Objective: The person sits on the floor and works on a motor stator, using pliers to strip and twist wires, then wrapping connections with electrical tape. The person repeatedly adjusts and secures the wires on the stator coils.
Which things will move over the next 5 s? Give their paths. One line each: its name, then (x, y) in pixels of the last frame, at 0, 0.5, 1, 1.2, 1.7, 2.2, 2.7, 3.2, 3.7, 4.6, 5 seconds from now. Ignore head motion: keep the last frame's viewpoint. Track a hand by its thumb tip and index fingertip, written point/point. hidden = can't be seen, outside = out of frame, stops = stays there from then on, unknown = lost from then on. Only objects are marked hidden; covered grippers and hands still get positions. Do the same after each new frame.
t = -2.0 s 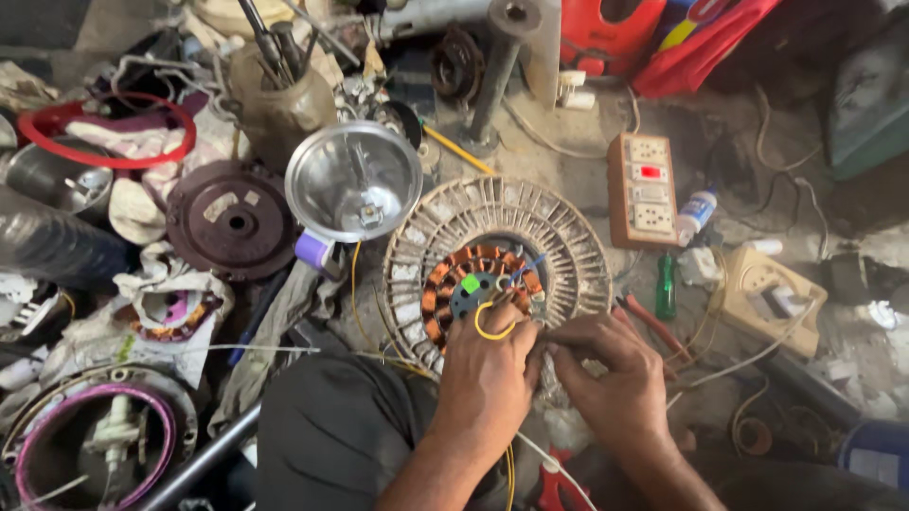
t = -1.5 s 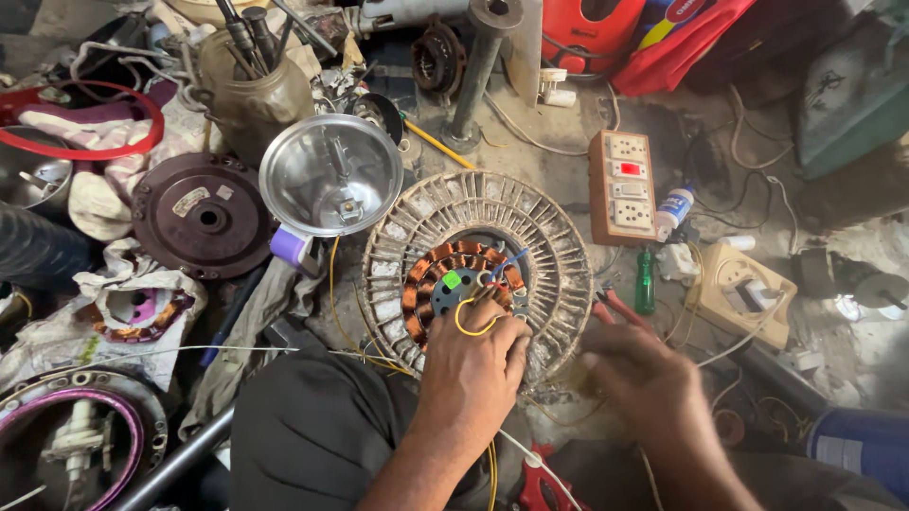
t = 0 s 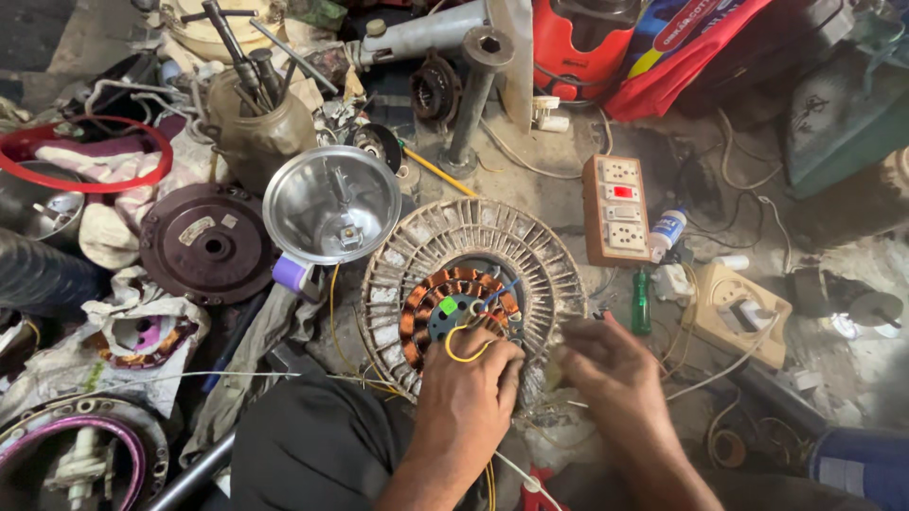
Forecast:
small yellow-handled tool: (555, 366) (562, 385) (511, 371) (511, 362) (546, 348) (524, 370) (535, 372) hidden hidden (566, 372) (557, 373)
left hand: (521, 365)/(516, 357) (496, 355)/(491, 341) (485, 368)/(488, 351) (489, 372)/(496, 346) (502, 375)/(502, 347) (509, 368)/(510, 346) (514, 366)/(513, 349) (518, 363)/(511, 353) (523, 361)/(513, 354) (522, 360)/(516, 350) (511, 370)/(507, 348)
right hand: (565, 353)/(567, 333) (583, 378)/(574, 363) (519, 359)/(506, 347) (516, 355)/(511, 332) (553, 344)/(563, 307) (529, 353)/(528, 332) (537, 350)/(537, 329) (549, 362)/(538, 362) (580, 348)/(563, 341) (595, 367)/(576, 350) (533, 361)/(530, 345)

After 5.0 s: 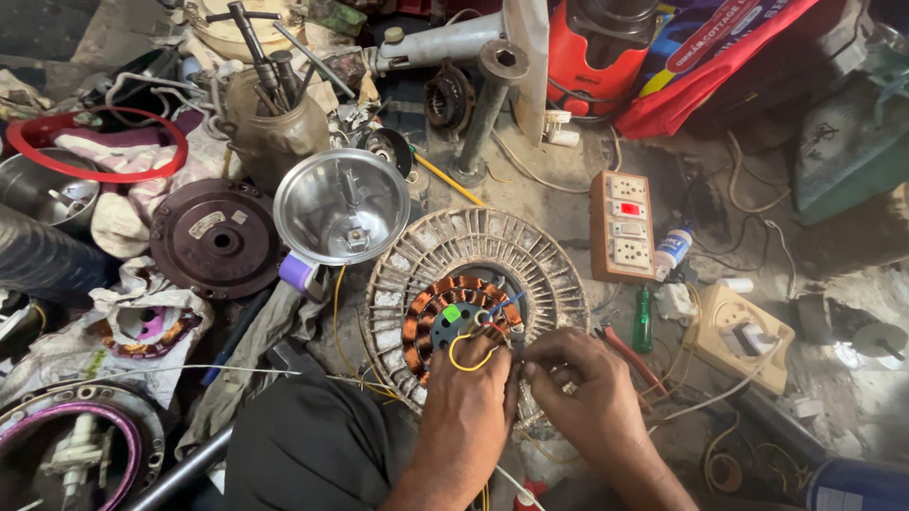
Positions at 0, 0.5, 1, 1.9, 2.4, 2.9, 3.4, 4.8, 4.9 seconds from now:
small yellow-handled tool: (555, 386) (543, 387) (555, 376) hidden hidden hidden (539, 411) stops
left hand: (510, 381)/(506, 358) (517, 376)/(513, 359) (520, 375)/(515, 365) (519, 373)/(516, 358) (505, 365)/(519, 326) (516, 369)/(512, 357) (511, 369)/(518, 336) (520, 360)/(526, 343) (526, 356)/(526, 336)
right hand: (532, 373)/(530, 357) (548, 378)/(547, 359) (569, 360)/(581, 338) (527, 371)/(521, 369) (531, 361)/(524, 365) (537, 353)/(530, 366) (544, 380)/(542, 356) (549, 371)/(552, 356) (559, 367)/(560, 360)

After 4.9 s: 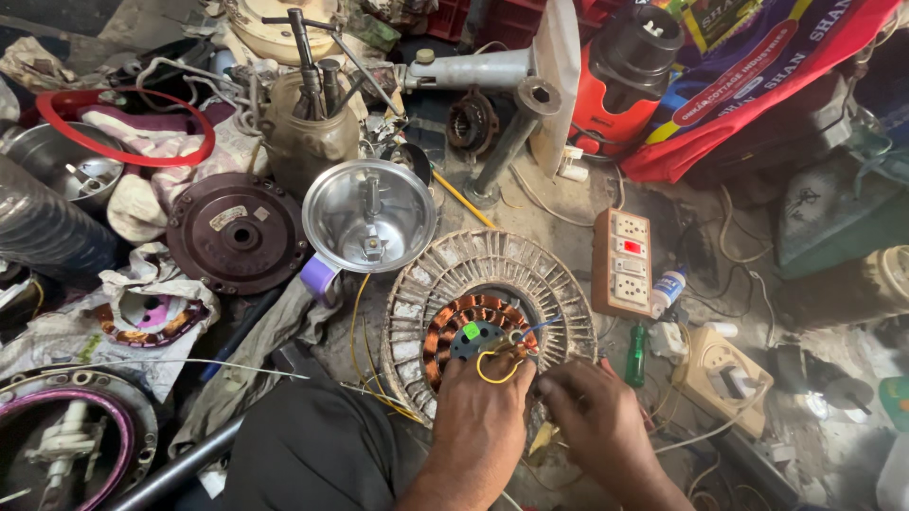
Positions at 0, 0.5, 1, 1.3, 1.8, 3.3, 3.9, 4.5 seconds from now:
right hand: (552, 393)/(552, 387) (549, 409)/(545, 382) (558, 398)/(568, 369) (549, 387)/(543, 391) (549, 393)/(555, 382) stops

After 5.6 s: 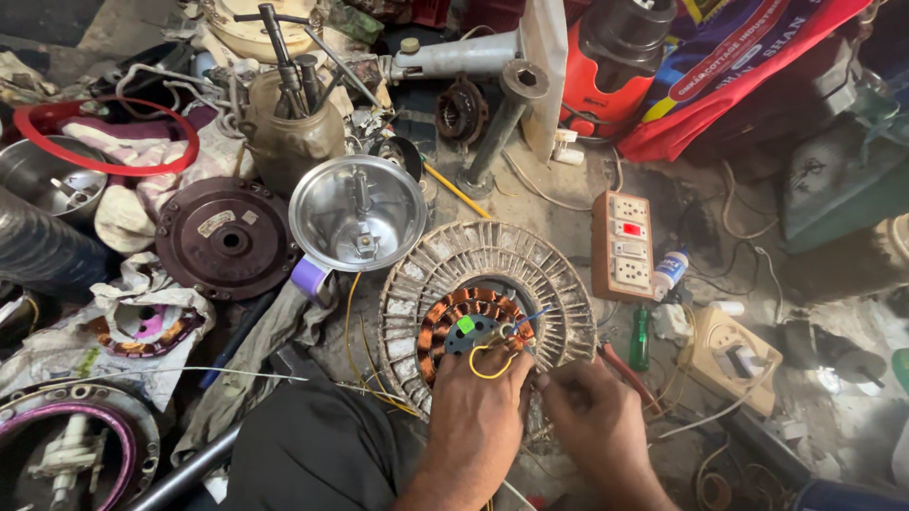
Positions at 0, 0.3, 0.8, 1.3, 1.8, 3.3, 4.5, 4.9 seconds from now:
left hand: (519, 380)/(528, 360) (511, 382)/(525, 354) (515, 382)/(527, 359) (521, 384)/(526, 364) (524, 380)/(522, 372) (506, 394)/(515, 362) (512, 390)/(517, 361) (515, 390)/(517, 361)
right hand: (541, 378)/(554, 379) (558, 393)/(565, 371) (557, 389)/(563, 369) (555, 390)/(558, 373) (553, 377)/(559, 363) (542, 402)/(540, 377) (534, 391)/(545, 367) (533, 383)/(537, 371)

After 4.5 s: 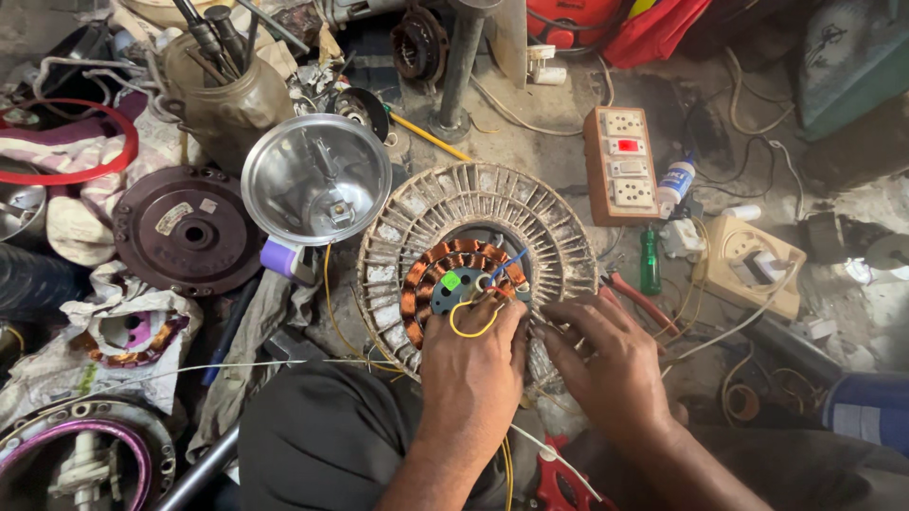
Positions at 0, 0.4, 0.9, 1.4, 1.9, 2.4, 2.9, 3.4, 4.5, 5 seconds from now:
copper-wound motor stator: (462, 294) (461, 293) (450, 296) (439, 300) (444, 295) (433, 290) (434, 283) (434, 283) (439, 295) (440, 297)
red-handled scissors: (560, 476) (560, 476) (560, 476) (560, 476) (560, 476) (528, 466) (516, 441) (556, 451) (559, 439) (559, 439)
long white wire sleeve: (548, 453) (548, 453) (548, 453) (548, 453) (548, 453) (504, 435) (526, 399) (532, 391) (525, 458) (525, 458)
left hand: (519, 337)/(520, 307) (523, 336)/(520, 307) (510, 336)/(507, 311) (499, 343)/(497, 316) (507, 333)/(499, 323) (474, 358)/(474, 323) (496, 401)/(488, 381) (488, 385)/(477, 380) (498, 325)/(494, 313) (500, 326)/(492, 317)
right hand: (543, 334)/(551, 308) (540, 326)/(543, 313) (530, 323)/(517, 322) (513, 321)/(519, 318) (514, 318)/(517, 317) (525, 458)/(519, 429) (534, 444)/(548, 445) (576, 467)/(570, 450) (570, 319)/(567, 302) (532, 322)/(523, 308)

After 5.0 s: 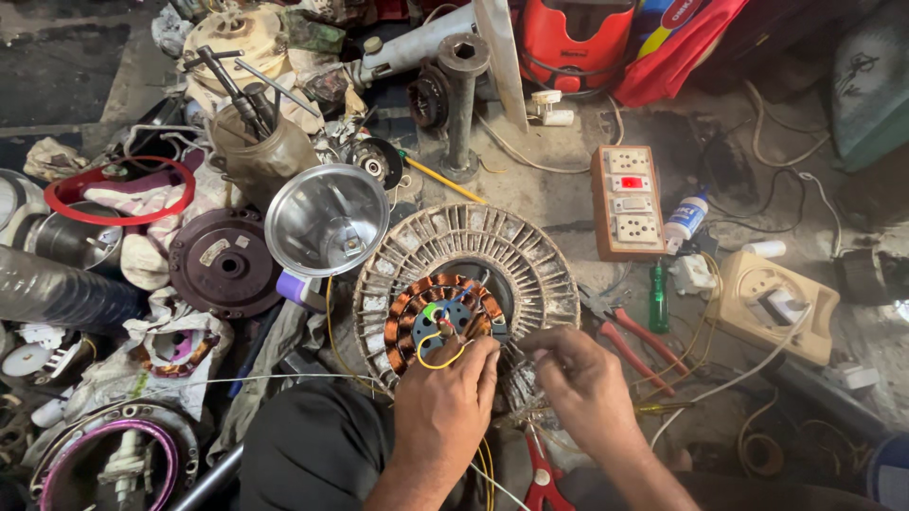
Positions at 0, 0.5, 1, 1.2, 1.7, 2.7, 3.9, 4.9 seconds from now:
left hand: (497, 357)/(489, 348) (494, 371)/(493, 344) (504, 356)/(499, 342) (502, 367)/(500, 344) (521, 360)/(501, 335) (496, 344)/(487, 341) (498, 363)/(493, 338) (499, 356)/(490, 341)
right hand: (535, 354)/(528, 341) (515, 348)/(521, 342) (519, 352)/(516, 355) (518, 347)/(517, 352) (582, 354)/(567, 344) (580, 350)/(580, 332) (517, 344)/(510, 332) (518, 349)/(512, 332)

